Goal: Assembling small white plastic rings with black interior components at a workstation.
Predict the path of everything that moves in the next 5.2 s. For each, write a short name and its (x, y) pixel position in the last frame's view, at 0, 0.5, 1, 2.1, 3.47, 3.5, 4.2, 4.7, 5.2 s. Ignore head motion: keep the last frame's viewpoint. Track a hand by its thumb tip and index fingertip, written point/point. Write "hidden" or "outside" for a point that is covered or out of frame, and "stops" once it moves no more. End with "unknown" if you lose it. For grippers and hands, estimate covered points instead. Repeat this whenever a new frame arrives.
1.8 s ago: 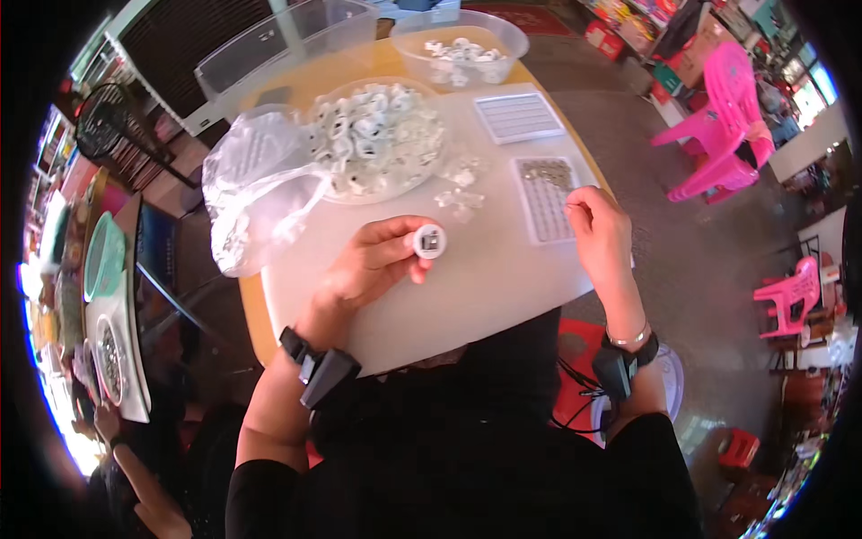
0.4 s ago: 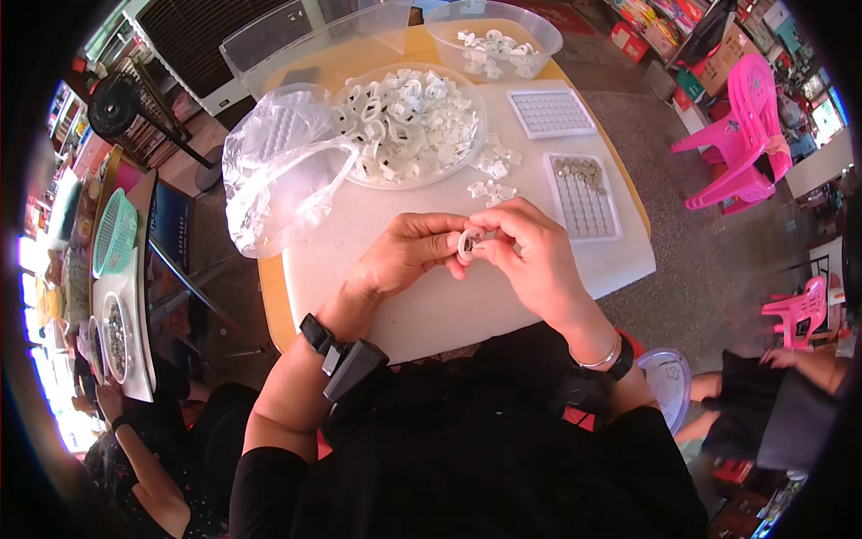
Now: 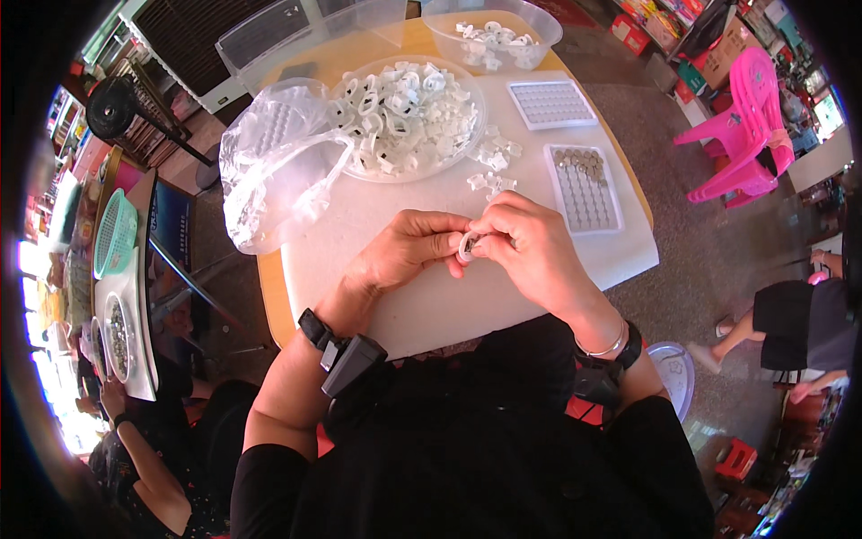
white plastic ring housing: (467, 245) (460, 233) (461, 229) (449, 201) (465, 221) (464, 221) (469, 220) (469, 221) (450, 211)
tiny dark metal contact piece: hidden hidden hidden (434, 309) (492, 223) (491, 222) hidden hidden hidden
left hand: (463, 239)/(480, 234) (450, 225)/(474, 222) (448, 218)/(472, 215) (432, 196)/(450, 193) (448, 213)/(467, 207) (449, 214)/(468, 208) (458, 218)/(464, 209) (459, 223)/(464, 212) (432, 198)/(459, 200)
right hand: (484, 239)/(480, 236) (478, 229)/(475, 223) (482, 230)/(474, 214) (482, 245)/(476, 233) (496, 226)/(494, 215) (496, 226)/(494, 213) (469, 239)/(478, 216) (468, 236)/(480, 219) (494, 230)/(490, 220)

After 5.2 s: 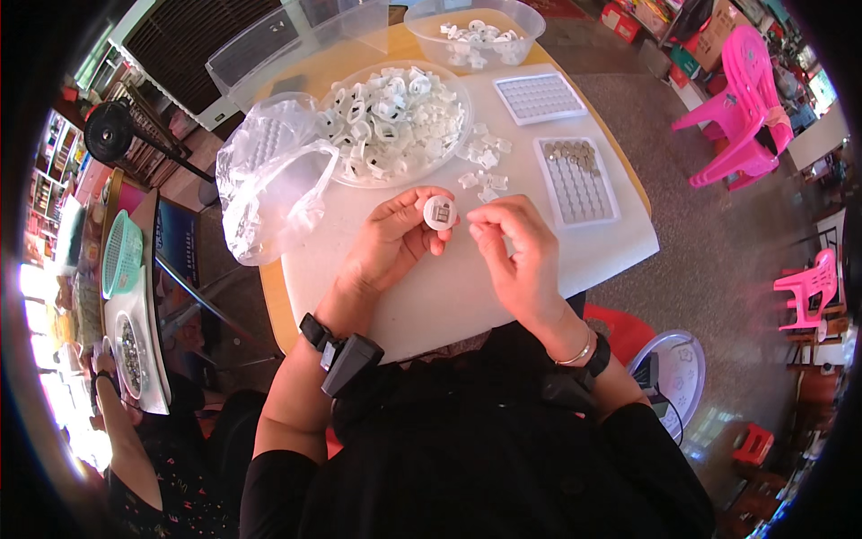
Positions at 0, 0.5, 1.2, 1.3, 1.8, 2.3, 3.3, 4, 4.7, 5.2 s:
white plastic ring housing: (440, 212) (443, 205) (450, 219) (451, 219) (456, 225) (453, 220) (459, 228) (450, 213) (455, 218) (458, 222)
tiny dark metal contact piece: hidden (492, 220) (470, 223) (470, 223) (476, 218) (484, 219) hidden hidden hidden hidden
left hand: (421, 200)/(449, 200) (424, 204)/(447, 190) (432, 214)/(453, 201) (433, 214)/(455, 201) (440, 218)/(461, 208) (433, 215)/(460, 204) (448, 224)/(468, 214) (440, 213)/(456, 203) (439, 215)/(450, 205) (448, 222)/(454, 211)
right hand: (484, 227)/(479, 217) (501, 224)/(500, 217) (480, 228)/(470, 215) (480, 227)/(470, 217) (485, 221)/(481, 215) (495, 224)/(488, 211) (476, 226)/(469, 222) (490, 221)/(486, 213) (459, 234)/(466, 216) (457, 237)/(468, 222)

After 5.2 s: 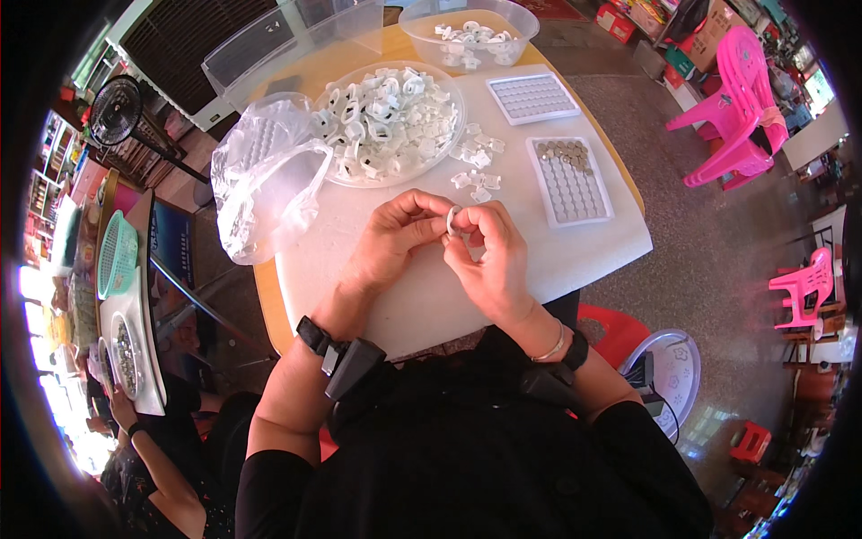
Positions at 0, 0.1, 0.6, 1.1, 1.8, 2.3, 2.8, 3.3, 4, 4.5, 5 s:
white plastic ring housing: (453, 221) (449, 218) (457, 227) (431, 198) (446, 211) (447, 222) (450, 231) (453, 237) (455, 239) (458, 242) (459, 248)
tiny dark metal contact piece: hidden hidden hidden (484, 221) (479, 220) (457, 220) (456, 227) (457, 228) (461, 233) hidden hidden
left hand: (442, 221)/(449, 211) (437, 216)/(446, 205) (448, 226)/(456, 212) (420, 200)/(430, 188) (428, 212)/(444, 196) (432, 215)/(453, 204) (434, 216)/(460, 220) (437, 215)/(462, 235) (440, 215)/(463, 240) (451, 236)/(468, 240) (451, 243)/(466, 246)
right hand: (452, 236)/(462, 221) (455, 234)/(465, 220) (468, 220)/(467, 210) (506, 203)/(497, 195) (487, 226)/(487, 220) (473, 224)/(462, 214) (470, 227)/(460, 217) (469, 231)/(468, 218) (473, 235)/(478, 229) (470, 241)/(480, 236) (469, 249)/(481, 246)

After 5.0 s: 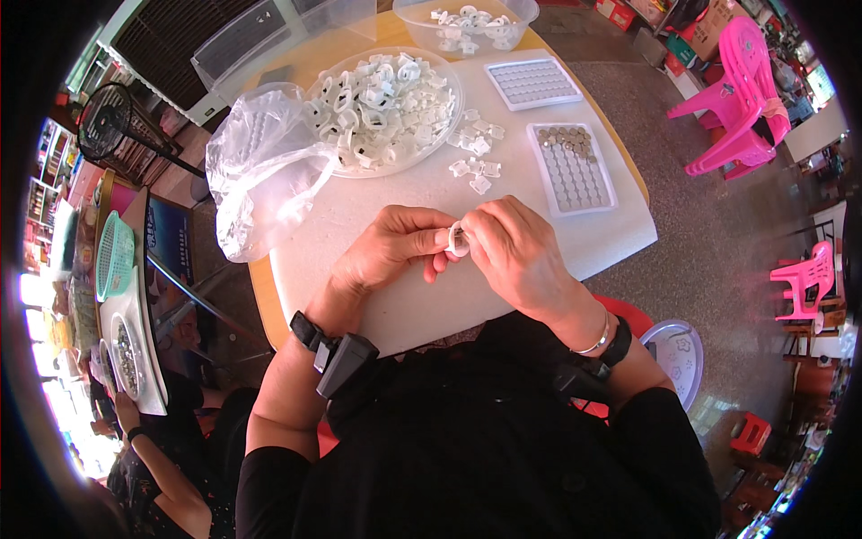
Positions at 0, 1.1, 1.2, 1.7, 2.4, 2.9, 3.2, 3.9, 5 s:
white plastic ring housing: (458, 239) (456, 233) (455, 233) (456, 242) (452, 223) (446, 215) (443, 202) (426, 181) (435, 197)
tiny dark metal contact piece: hidden (462, 224) (462, 226) (458, 222) (452, 217) (446, 207) (447, 195) (430, 175) (439, 190)
right hand: (468, 240)/(481, 237) (479, 229)/(479, 221) (478, 230)/(480, 224) (473, 239)/(471, 231) (477, 219)/(469, 209) (450, 237)/(456, 199) (435, 227)/(456, 187) (426, 96)/(426, 97) (459, 188)/(456, 171)

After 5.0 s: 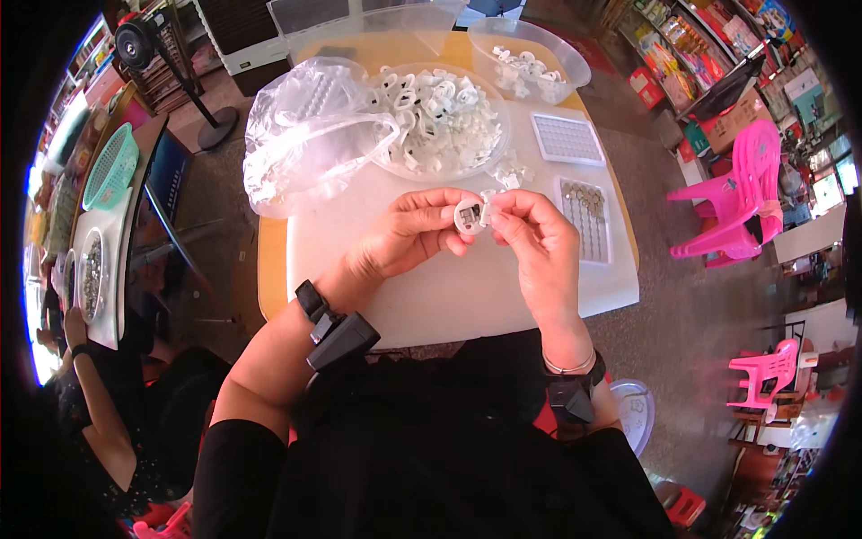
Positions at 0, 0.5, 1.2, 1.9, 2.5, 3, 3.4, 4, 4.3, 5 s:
white plastic ring housing: (470, 216) (470, 217) (471, 220) (474, 227) (475, 230) (477, 234) (478, 230) (478, 232) (480, 231) (482, 240)
tiny dark metal contact piece: (475, 210) hidden hidden hidden hidden hidden hidden hidden hidden (488, 236)
small translucent plastic cover: (488, 198) (491, 217) (485, 222) (478, 228) (479, 231) (481, 235) (481, 232) (482, 235) (484, 230) (490, 222)
right hand: (497, 213)/(498, 199) (499, 222)/(499, 208) (494, 236)/(492, 209) (491, 251)/(489, 227) (492, 251)/(487, 230) (498, 242)/(494, 229) (498, 242)/(495, 231) (499, 247)/(496, 236) (501, 241)/(497, 231) (505, 232)/(504, 223)

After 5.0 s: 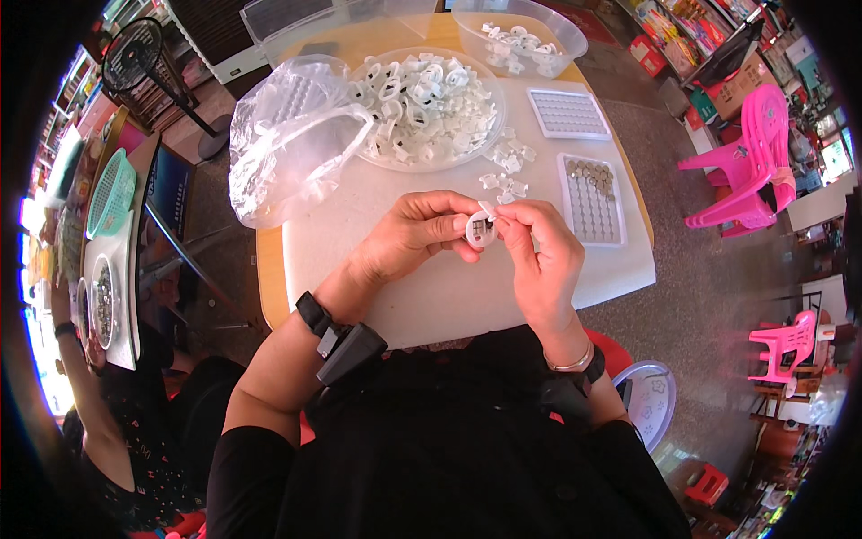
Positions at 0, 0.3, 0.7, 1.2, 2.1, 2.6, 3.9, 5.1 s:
white plastic ring housing: (481, 229) (476, 221) (477, 222) (466, 199) (473, 217) (473, 215) (472, 219) (475, 223)
tiny dark metal contact piece: (488, 225) (482, 215) (481, 212) (471, 194) (480, 215) (479, 213) (479, 219) (482, 221)
left hand: (462, 218)/(484, 212) (459, 214)/(483, 206) (460, 214)/(484, 203) (448, 195)/(473, 184) (463, 207)/(483, 208) stops
right hand: (505, 219)/(503, 209) (514, 226)/(515, 215) (508, 238)/(506, 227) (498, 227)/(498, 218) (479, 232)/(487, 211) (480, 231)/(485, 212) (493, 225)/(492, 214) (496, 224)/(496, 216)

